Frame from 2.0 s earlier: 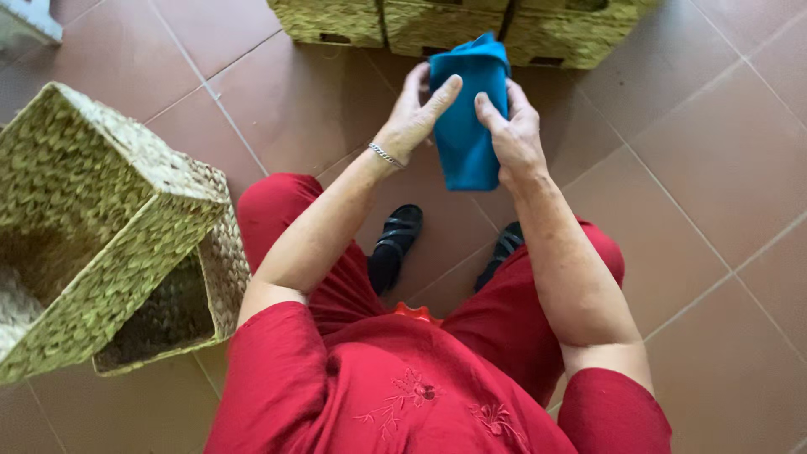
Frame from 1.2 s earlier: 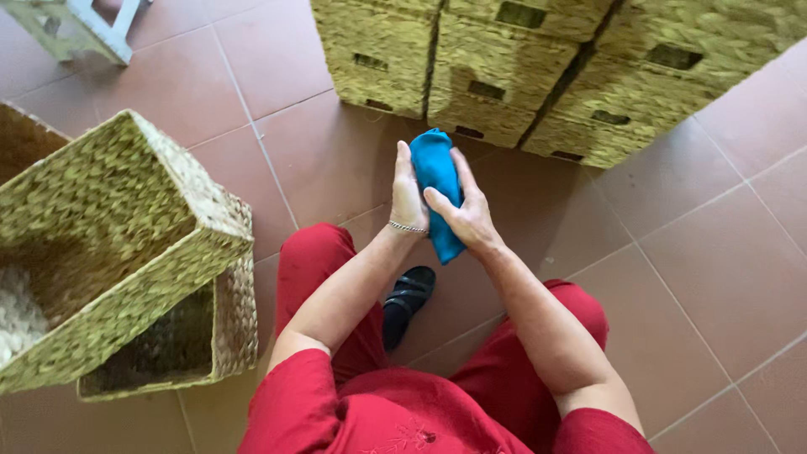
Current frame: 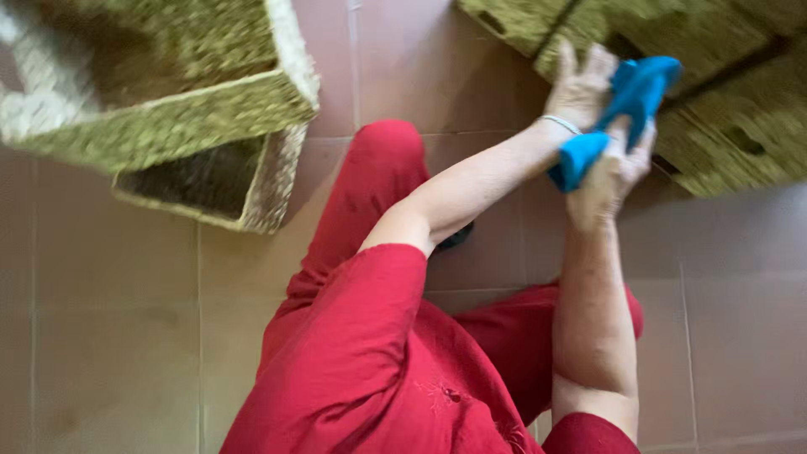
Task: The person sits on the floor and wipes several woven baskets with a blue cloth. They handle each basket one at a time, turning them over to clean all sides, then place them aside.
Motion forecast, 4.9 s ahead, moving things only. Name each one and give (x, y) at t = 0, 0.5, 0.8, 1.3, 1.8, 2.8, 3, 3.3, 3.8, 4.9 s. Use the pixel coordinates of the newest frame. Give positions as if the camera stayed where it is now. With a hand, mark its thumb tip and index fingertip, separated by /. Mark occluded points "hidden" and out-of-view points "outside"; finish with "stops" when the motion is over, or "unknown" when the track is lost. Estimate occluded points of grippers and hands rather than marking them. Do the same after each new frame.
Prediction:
blue cloth: (620, 116) (621, 119) (637, 147) (687, 246) (692, 389) (558, 290) (677, 346) (589, 309) (683, 381) (638, 386)
rectangular woven basket: (158, 76) (158, 76) (153, 45) outside (573, 210) (604, 276) (582, 290) (595, 275) (572, 291) (585, 340)
left hand: (615, 78)/(617, 48) (333, 12)/outside (297, 42)/(273, 32) outside (580, 132)/(550, 145) (572, 222)/(556, 234) (565, 236)/(552, 244) (573, 221)/(560, 230) (553, 236)/(552, 244) (558, 288)/(555, 295)
right hand: (622, 121)/(635, 103) (658, 103)/(654, 84) (686, 135)/(664, 119) (697, 247)/(726, 225) (733, 391)/(772, 408) (521, 298)/(548, 288) (646, 331)/(692, 335) (552, 306)/(589, 300) (644, 341)/(692, 362) (594, 394)/(635, 399)

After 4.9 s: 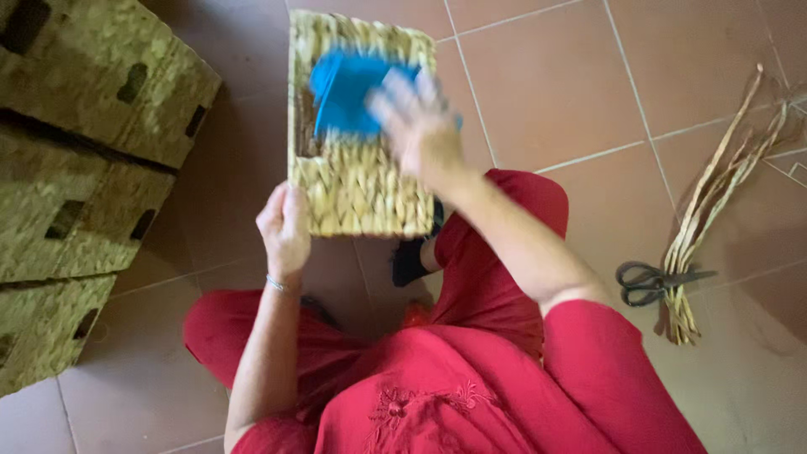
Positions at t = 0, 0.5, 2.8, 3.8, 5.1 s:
blue cloth: (363, 95) (368, 94) (392, 34) (348, 216) (406, 33)
rectangular woven basket: (363, 132) (326, 218) (361, 137) (354, 136) (361, 136)
left hand: (293, 193)/(306, 191) (238, 173)/(261, 173) (308, 192)/(325, 202) (293, 209)/(310, 214) (304, 190)/(317, 194)
right hand: (392, 131)/(376, 96) (387, 116)/(384, 79) (368, 58)/(347, 29) (368, 241)/(345, 230) (394, 38)/(397, 0)

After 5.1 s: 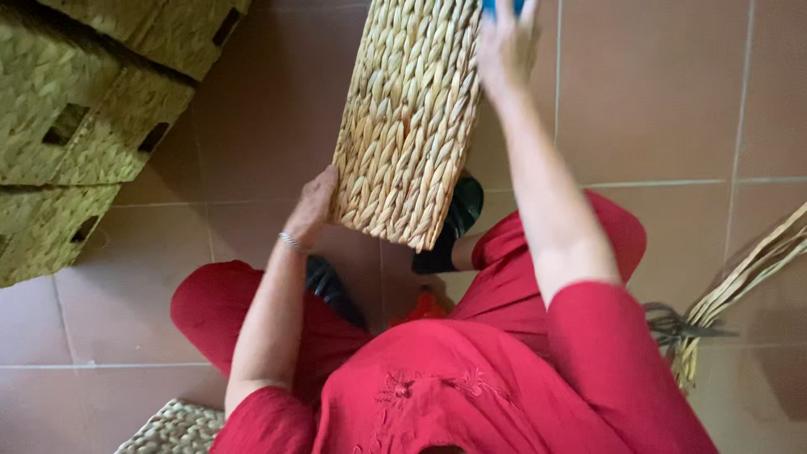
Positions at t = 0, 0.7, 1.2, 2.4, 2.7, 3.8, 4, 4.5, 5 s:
blue cloth: (502, 8) (549, 103) (524, 167) (385, 176) (429, 10) (418, 125) (411, 110) (416, 156) (499, 61)
rectangular woven basket: (410, 113) (449, 108) (421, 87) (395, 108) (397, 157) (396, 105) (400, 107) (398, 98) (406, 143)
left hand: (333, 165)/(344, 167) (354, 118)/(364, 142) (344, 164)/(367, 146) (328, 146)/(337, 128) (376, 181)/(381, 156) (352, 147)/(361, 130) (356, 145)/(373, 146) (326, 139)/(345, 147) (339, 220)/(353, 216)
right hand: (484, 9)/outside (550, 118)/(557, 96) (534, 175)/(543, 151) (402, 222)/(380, 191) (435, 51)/outside (430, 171)/(405, 136) (444, 143)/(410, 121) (437, 207)/(414, 179) outside

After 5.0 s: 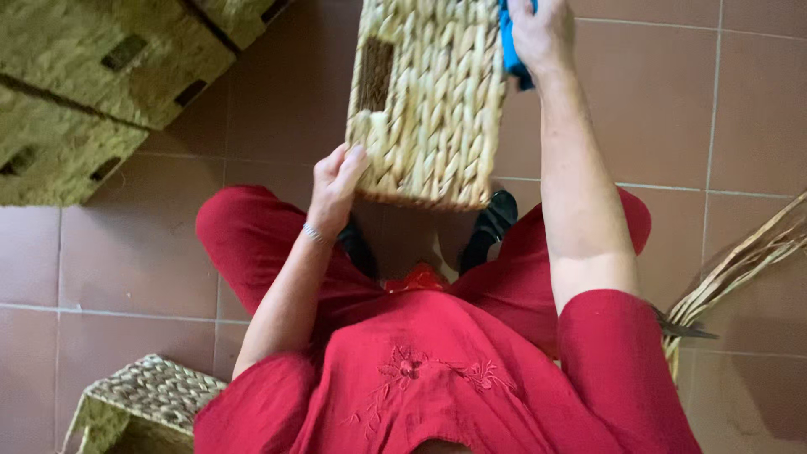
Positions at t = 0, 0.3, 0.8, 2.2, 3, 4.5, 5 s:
blue cloth: (513, 40) (464, 87) (420, 126) (392, 121) (584, 99) (441, 77) (399, 73)
rectangular woven basket: (429, 95) (376, 108) (346, 106) (441, 129) (440, 102) (466, 89) (460, 55)
left hand: (362, 152)/(373, 154) (315, 125)/(310, 110) (233, 66)/(249, 87) (325, 136)/(358, 131) (327, 98)/(345, 83) (373, 115)/(343, 101) (388, 89)/(343, 55)
right hand: outside (468, 81)/(485, 71) (409, 146)/(425, 123) (389, 150)/(390, 125) (593, 74)/(598, 69) (442, 99)/(436, 79) (392, 97)/(383, 67)

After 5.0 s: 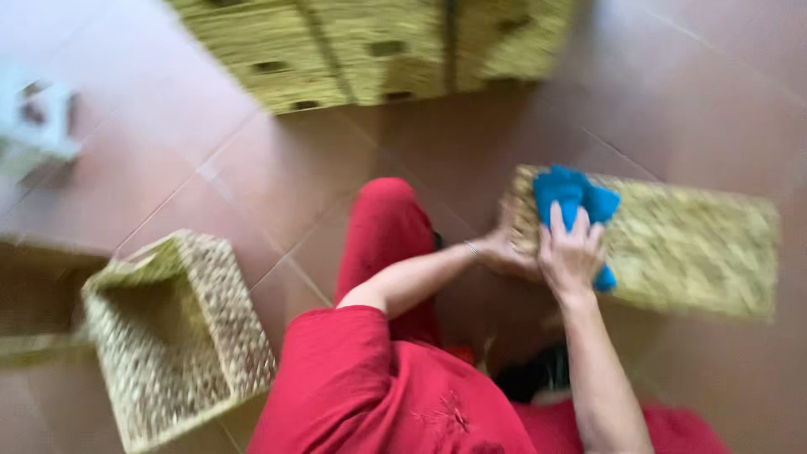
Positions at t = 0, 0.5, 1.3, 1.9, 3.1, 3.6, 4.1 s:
blue cloth: (574, 212) (720, 216) (716, 203) hidden (552, 264) (668, 312) (801, 368)
rectangular woven basket: (643, 240) (603, 216) (597, 213) (585, 207) (602, 260) (622, 269) (647, 281)
left hand: (556, 217)/(537, 166) (540, 234)/(518, 171) (542, 249)/(516, 173) (548, 250)/(540, 190) (522, 286)/(516, 222) (545, 222)/(528, 172) (624, 211)/(598, 210)
right hand: (552, 223)/(564, 198) (684, 213)/(693, 201) (671, 200)/(681, 187) (671, 180)/(679, 163) (559, 286)/(558, 266) unknown

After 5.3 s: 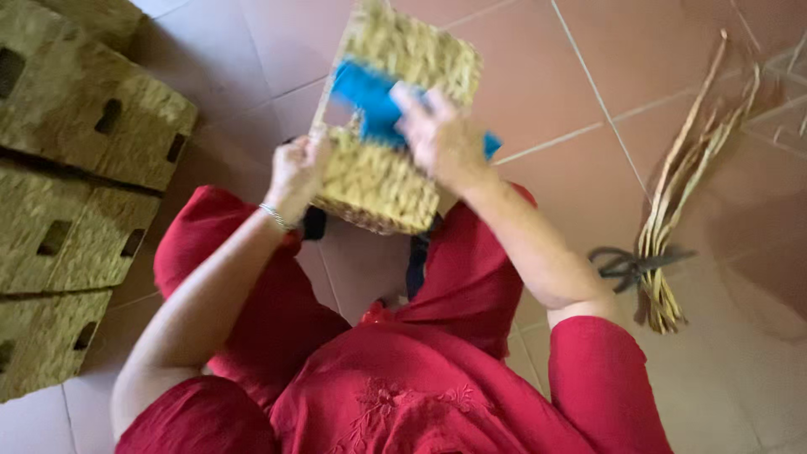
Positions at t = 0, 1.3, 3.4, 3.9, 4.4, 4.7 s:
blue cloth: (385, 107) (478, 61) (268, 71) (240, 196) (289, 72) (197, 132)
rectangular woven basket: (391, 120) (391, 147) (287, 148) (254, 133) (263, 164) (211, 219)
left hand: (324, 130)/(328, 157) (388, 159)/(379, 176) (224, 195)/(246, 209) (189, 192)/(212, 202) (207, 219)/(227, 222) (162, 231)/(171, 218)
right hand: (404, 126)/(400, 91) (470, 80)/(486, 44) (286, 82)/(263, 61) (270, 206)/(238, 197) (267, 59)/(273, 54) (220, 134)/(200, 118)

